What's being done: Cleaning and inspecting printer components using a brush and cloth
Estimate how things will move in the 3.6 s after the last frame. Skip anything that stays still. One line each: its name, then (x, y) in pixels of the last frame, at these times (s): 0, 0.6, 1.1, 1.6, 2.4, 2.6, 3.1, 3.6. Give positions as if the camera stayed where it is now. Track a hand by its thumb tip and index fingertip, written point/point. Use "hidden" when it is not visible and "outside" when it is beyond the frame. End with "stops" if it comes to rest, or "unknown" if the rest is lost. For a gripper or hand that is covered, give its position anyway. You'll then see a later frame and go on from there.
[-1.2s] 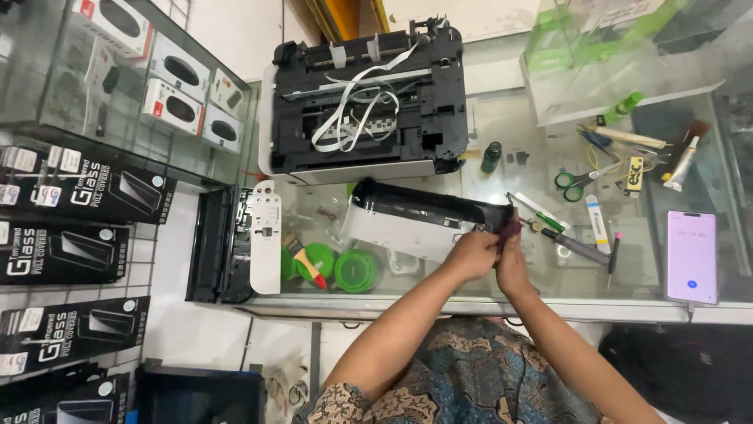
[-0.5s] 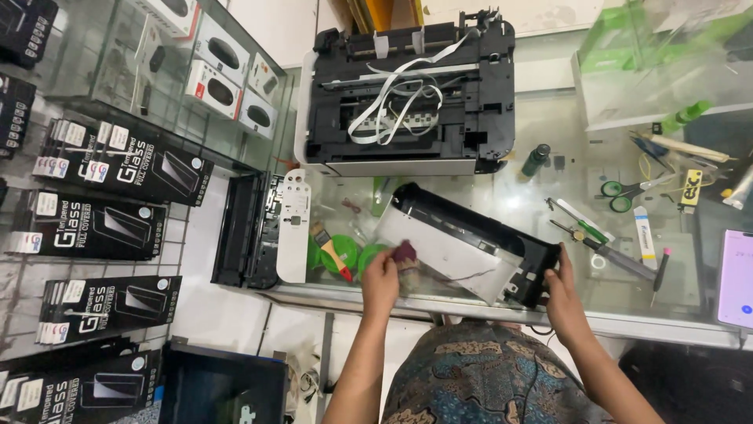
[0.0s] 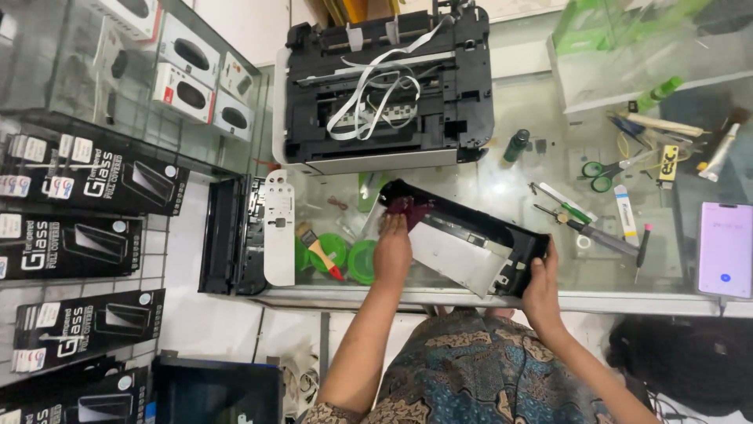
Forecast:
maroon cloth: (406, 210) (425, 236) (472, 271) (471, 270) (445, 262) (454, 264) (383, 261) (376, 250)
left hand: (403, 233)/(402, 216) (426, 262)/(428, 249) (463, 285)/(473, 276) (462, 279)/(470, 275) (450, 281)/(451, 271) (449, 277)/(451, 267) (393, 274)/(386, 261) (324, 256)/(314, 239)
right hand: (539, 259)/(551, 234) (543, 256)/(557, 231) (541, 256)/(554, 232) (541, 254)/(554, 232) (536, 254)/(552, 230) (537, 254)/(551, 231) (526, 256)/(551, 234) (548, 251)/(541, 247)

